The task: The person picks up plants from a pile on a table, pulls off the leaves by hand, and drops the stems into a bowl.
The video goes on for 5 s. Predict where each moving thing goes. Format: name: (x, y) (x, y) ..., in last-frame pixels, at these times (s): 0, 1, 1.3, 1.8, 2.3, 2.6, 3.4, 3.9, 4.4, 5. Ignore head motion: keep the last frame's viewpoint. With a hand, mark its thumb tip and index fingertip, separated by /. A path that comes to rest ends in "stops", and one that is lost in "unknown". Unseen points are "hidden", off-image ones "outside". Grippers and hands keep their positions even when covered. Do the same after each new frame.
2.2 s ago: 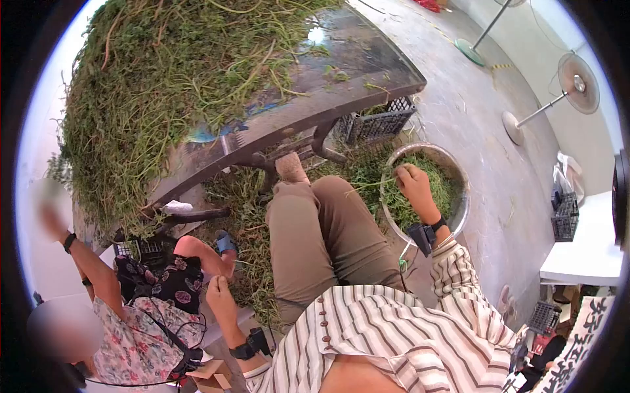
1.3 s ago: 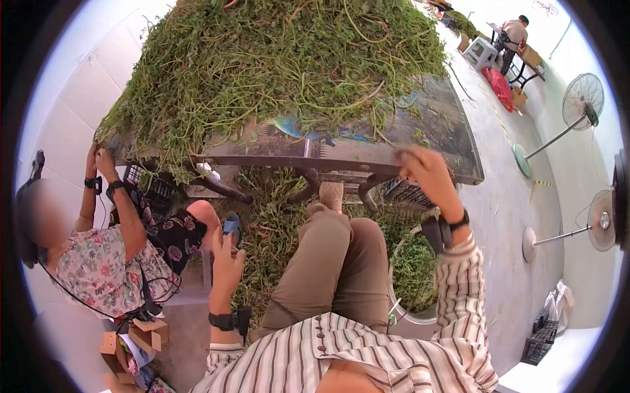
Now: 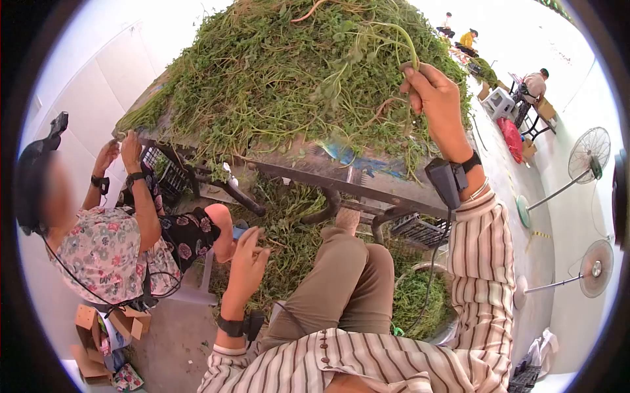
small leafy plant with curved stem: (402, 37) (322, 145) (309, 167) (293, 187) (276, 216) hidden hidden hidden hidden hidden
small tuft of leafy sprigs: hidden hidden hidden hidden hidden hidden hidden hidden (326, 83) (395, 103)
left hand: (265, 252)/(259, 230) (264, 213)/(260, 188) (259, 215)/(266, 206) (273, 227)/(278, 219) (274, 236)/(272, 233) (252, 263)/(246, 252) (254, 260)/(246, 246) (252, 259)/(245, 246) (246, 262)/(239, 251) (253, 264)/(246, 251)
right hand: (411, 72)/(402, 71) (326, 178)/(317, 183) (312, 201)/(305, 203) (296, 224)/(291, 224) (286, 251)/(281, 240) (333, 233)/(330, 224) (449, 177)/(449, 175) (391, 94)/(391, 81) (349, 91)/(327, 79) (409, 108)/(403, 104)

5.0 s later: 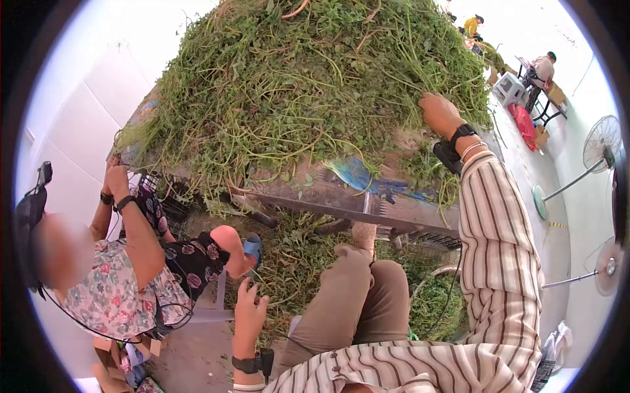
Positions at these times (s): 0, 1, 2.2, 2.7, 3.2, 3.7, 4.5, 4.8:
small tuft of leafy sprigs: (411, 106) (431, 162) (441, 109) hidden hidden hidden hidden hidden
forked green plant stem: hidden hidden hidden hidden (454, 138) (453, 91) (436, 14) (397, 39)
left hand: (265, 299)/(257, 284) (267, 293)/(259, 278) (268, 301)/(260, 284) (273, 299)/(266, 283) (270, 300)/(261, 282) (273, 302)/(264, 285) (270, 291)/(258, 265) (268, 252)/(256, 219)
right hand: (429, 112)/(422, 107) (450, 168)/(446, 152) (454, 106)/(452, 120) (455, 172)/(453, 165) (459, 139)/(459, 141) (473, 99)/(474, 99) (477, 59)/(472, 60) (459, 96)/(456, 91)

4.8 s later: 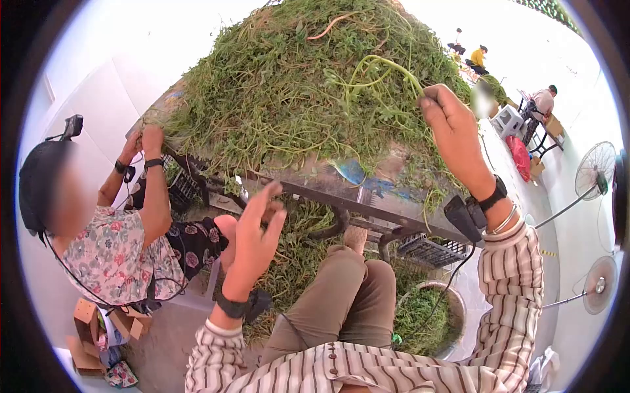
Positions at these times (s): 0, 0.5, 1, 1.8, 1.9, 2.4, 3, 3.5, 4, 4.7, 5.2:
forked green plant stem: (389, 65) (341, 200) (330, 185) (404, 113) (402, 121) (369, 183) (442, 199) (349, 202) (479, 186) (348, 221) (377, 193)
left hand: (279, 212)/(274, 184) (332, 175)/(352, 181) (346, 183)/(362, 179) (343, 196)/(346, 183) (342, 191)/(341, 173) (355, 188)/(354, 178) (205, 236)/(204, 236) (342, 231)/(339, 217) (252, 241)/(252, 236) (348, 237)/(351, 246) (329, 232)/(324, 234)
right hand: (426, 102)/(427, 100) (372, 222)/(373, 212) (363, 209)/(366, 207) (425, 150)/(420, 160) (421, 157)/(416, 166) (381, 200)/(387, 201) (457, 197)/(452, 186) (365, 215)/(369, 218) (486, 174)/(478, 164) (361, 238)/(364, 231) (376, 226)/(380, 215)

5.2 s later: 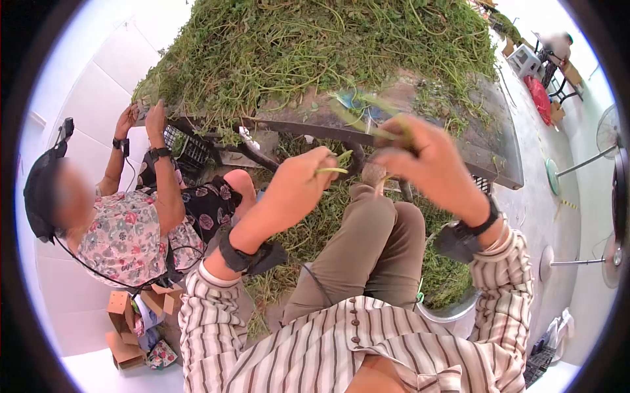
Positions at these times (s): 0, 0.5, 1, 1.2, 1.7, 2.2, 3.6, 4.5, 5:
forked green plant stem: (379, 116) (405, 146) (529, 180) (533, 198) (527, 201) (414, 200) hidden hidden hidden
left hand: (332, 169)/(326, 172) (302, 189)/(299, 182) (247, 204)/(245, 210) (257, 204)/(253, 210) (257, 225)/(254, 225) (388, 240)/(397, 220) (307, 105)/(304, 115) (319, 87)/(315, 91) (322, 88)/(316, 95)
right hand: (381, 155)/(387, 143) (411, 162)/(415, 166) (533, 183)/(526, 187) (535, 200)/(528, 205) (529, 202)/(521, 207) (414, 208)/(407, 211) (487, 181)/(480, 175) outside outside

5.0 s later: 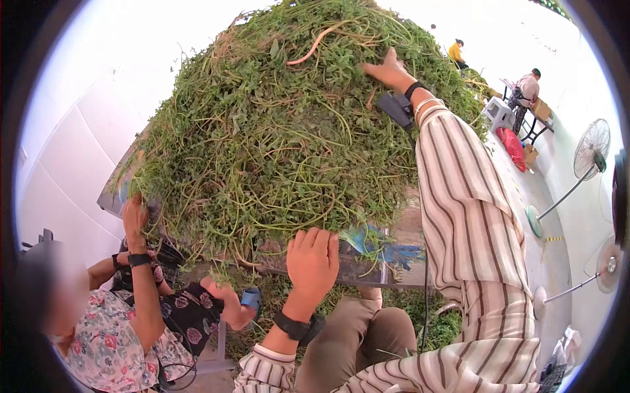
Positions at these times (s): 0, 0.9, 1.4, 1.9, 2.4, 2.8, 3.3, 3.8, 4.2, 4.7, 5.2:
long plant with pink root: (320, 37) (320, 37) (320, 48) (330, 113) (343, 177) (334, 187) (334, 187) (334, 187) (332, 181) (397, 18) (501, 1)
tangled bunch of long green plants: (374, 59) (375, 61) (403, 81) (452, 165) (475, 214) (460, 218) (461, 234) (461, 234) hidden hidden hidden
right hand: (357, 68)/(391, 47) (367, 71)/(383, 52) (405, 96)/(399, 77) (457, 177)/(443, 145) (491, 222)/(480, 190) (468, 234)/(466, 199) (477, 273)/(476, 253) (430, 226)/(422, 212) (364, 205)/(372, 197) (431, 36)/(427, 37) (513, 17)/(504, 26)

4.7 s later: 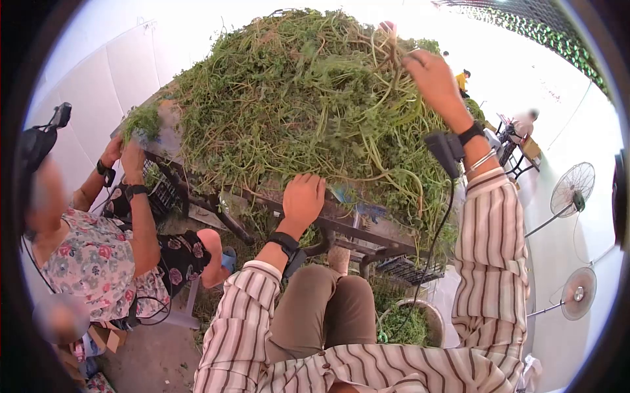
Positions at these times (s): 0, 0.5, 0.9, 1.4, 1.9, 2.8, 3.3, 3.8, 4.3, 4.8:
long plant with pink root: (392, 44) (468, 39) (419, 56) (360, 95) (306, 154) (204, 157) (167, 180) (80, 253) (108, 312) (233, 254)
left hand: (322, 180)/(317, 184) (323, 181)/(318, 183) (323, 182)/(317, 182) (339, 154)/(324, 134) (290, 152)/(303, 150) (168, 153)/(187, 154) (135, 166)/(160, 176) (49, 256)/(58, 254) (90, 309)/(102, 309) (238, 248)/(247, 258)
right hand: (407, 56)/(407, 58) (473, 50)/(467, 56) (473, 56)/(467, 62) (391, 127)/(399, 132) (354, 188)/(346, 179) (368, 176)/(361, 152) (332, 175)/(316, 157) (347, 170)/(329, 154) (347, 178)/(329, 161) (288, 255)/(274, 254)

